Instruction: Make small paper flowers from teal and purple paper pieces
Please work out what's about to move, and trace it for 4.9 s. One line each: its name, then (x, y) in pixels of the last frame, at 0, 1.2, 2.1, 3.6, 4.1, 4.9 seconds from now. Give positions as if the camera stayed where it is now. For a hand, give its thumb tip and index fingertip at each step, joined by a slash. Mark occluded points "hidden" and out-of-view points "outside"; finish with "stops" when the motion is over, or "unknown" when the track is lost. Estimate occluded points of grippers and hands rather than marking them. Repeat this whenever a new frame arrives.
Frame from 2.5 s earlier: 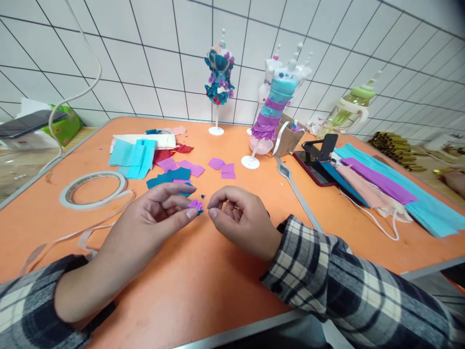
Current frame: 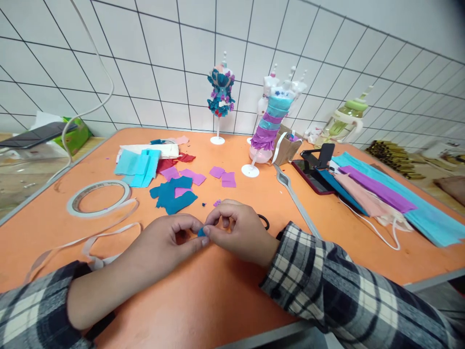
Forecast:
small teal and purple paper flower: (201, 233) (203, 220) (205, 220) (204, 224) (202, 219) (201, 228)
left hand: (210, 236)/(205, 243) (201, 214)/(198, 222) (206, 220)/(202, 222) (204, 220)/(198, 225) (207, 222)/(202, 223) (209, 228)/(203, 236)
right hand: (204, 229)/(207, 230) (203, 224)/(206, 222) (205, 225)/(207, 219) (206, 226)/(209, 222) (207, 219)/(210, 219) (205, 230)/(205, 228)

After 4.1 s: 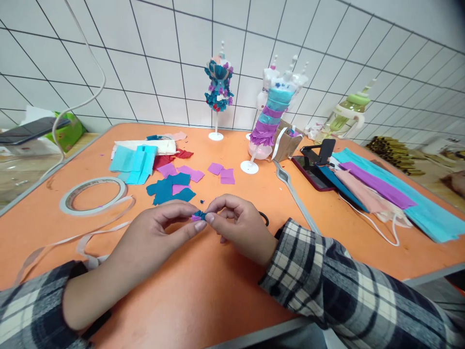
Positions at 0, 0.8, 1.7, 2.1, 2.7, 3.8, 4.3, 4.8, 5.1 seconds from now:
small teal and purple paper flower: (199, 216) (199, 225) (202, 221) (198, 238) (198, 226) (197, 221) (201, 217) (203, 220) (200, 222)
left hand: (205, 220)/(200, 220) (207, 226)/(201, 233) (202, 220)/(201, 225) (192, 206)/(190, 191) (200, 210)/(198, 202) (205, 229)/(203, 237) (201, 221)/(199, 228) (202, 223)/(199, 230) (202, 222)/(200, 223)
right hand: (204, 217)/(208, 216) (203, 228)/(203, 226) (198, 225)/(207, 215) (208, 212)/(212, 213) (196, 229)/(203, 227) (190, 233)/(204, 225) (194, 228)/(208, 223) (203, 232)/(210, 226) (202, 230)/(207, 228)

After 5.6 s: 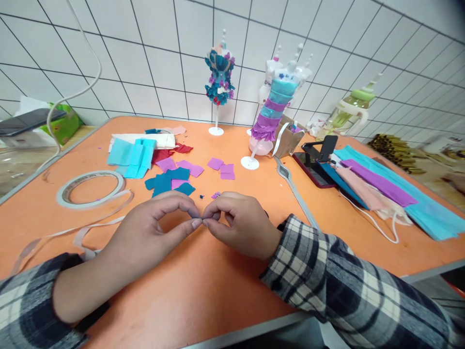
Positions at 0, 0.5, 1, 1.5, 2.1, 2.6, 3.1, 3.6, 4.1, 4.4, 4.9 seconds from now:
small teal and purple paper flower: (202, 220) (201, 214) (201, 213) (206, 214) (203, 215) (203, 219) (204, 211) (205, 219) (202, 206) (199, 207) (198, 211)
left hand: (202, 219)/(199, 219) (201, 209)/(197, 214) (201, 211)/(196, 213) (202, 215)/(199, 218) (202, 216)/(198, 219) (203, 217)/(199, 224) (203, 214)/(198, 218) (203, 217)/(199, 224) (200, 211)/(199, 206) (201, 214)/(196, 220) (204, 219)/(197, 225)
right hand: (205, 221)/(205, 223) (201, 217)/(205, 219) (206, 215)/(206, 208) (209, 211)/(212, 211) (205, 217)/(207, 215) (204, 216)/(207, 216) (203, 213)/(205, 210) (205, 217)/(208, 216) (205, 212)/(208, 212) (202, 214)/(204, 210) (203, 212)/(207, 214)

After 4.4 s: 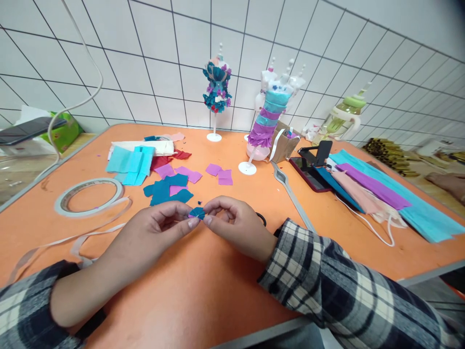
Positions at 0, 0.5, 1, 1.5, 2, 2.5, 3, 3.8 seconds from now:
small teal and purple paper flower: (198, 213) (197, 218) (197, 226) (198, 229) (198, 226) (202, 226) (203, 223) (202, 226)
left hand: (200, 221)/(194, 227) (202, 226)/(195, 231) (201, 230)/(198, 237) (204, 234)/(200, 242) (204, 229)/(202, 233) (202, 219)/(198, 229) (201, 223)/(199, 228) (199, 224)/(199, 231)
right hand: (201, 221)/(203, 217) (201, 219)/(205, 221) (198, 225)/(202, 224) (197, 231)/(202, 227) (201, 227)/(204, 226) (199, 224)/(203, 220) (198, 224)/(202, 219) (201, 226)/(202, 223)

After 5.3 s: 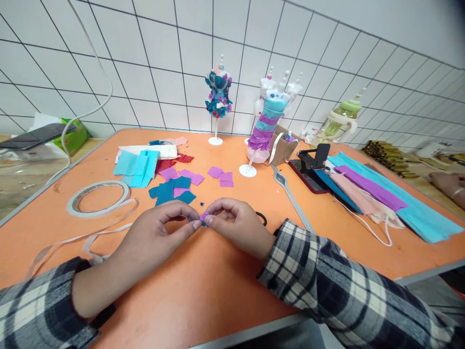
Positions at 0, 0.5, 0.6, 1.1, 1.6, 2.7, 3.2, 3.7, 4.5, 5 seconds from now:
small teal and purple paper flower: (203, 220) (205, 224) (206, 224) (207, 222) (205, 230) (199, 220) (198, 217) (200, 223) (208, 210) (249, 180)
left hand: (201, 220)/(199, 225) (204, 221)/(202, 226) (204, 221)/(202, 227) (205, 221)/(202, 226) (204, 227)/(201, 233) (205, 226)/(204, 225) (203, 222)/(200, 229) (206, 228)/(204, 226) (198, 212)/(195, 194) (191, 200)/(188, 184)
right hand: (200, 220)/(205, 220) (202, 223)/(204, 221) (202, 225)/(205, 223) (204, 220)/(209, 222) (203, 228)/(207, 227) (203, 221)/(207, 222) (203, 218)/(207, 220) (203, 223)/(205, 222) (213, 207)/(215, 208) (252, 178)/(250, 181)

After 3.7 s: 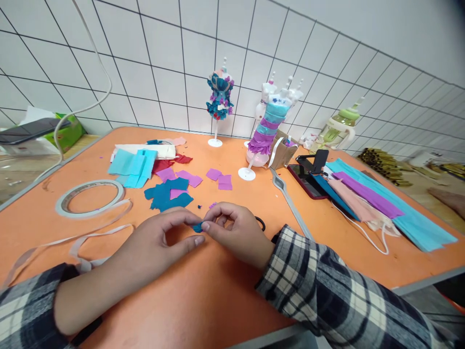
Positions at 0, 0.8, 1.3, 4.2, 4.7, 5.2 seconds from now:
small teal and purple paper flower: (198, 227) (207, 213) (250, 183) (255, 184) stops
roll of white double-sided tape: (90, 198) (90, 198) (90, 198) hidden hidden (197, 218)
black-handled scissors: (260, 224) (260, 224) (260, 224) (236, 199) (237, 205) (231, 203)
left hand: (204, 233)/(202, 230) (196, 216)/(193, 197) (189, 203)/(186, 186) unknown
right hand: (201, 227)/(203, 226) (212, 210)/(213, 211) (252, 182)/(250, 185) (251, 208)/(236, 194) (238, 217)/(238, 202) (225, 211)/(220, 198)

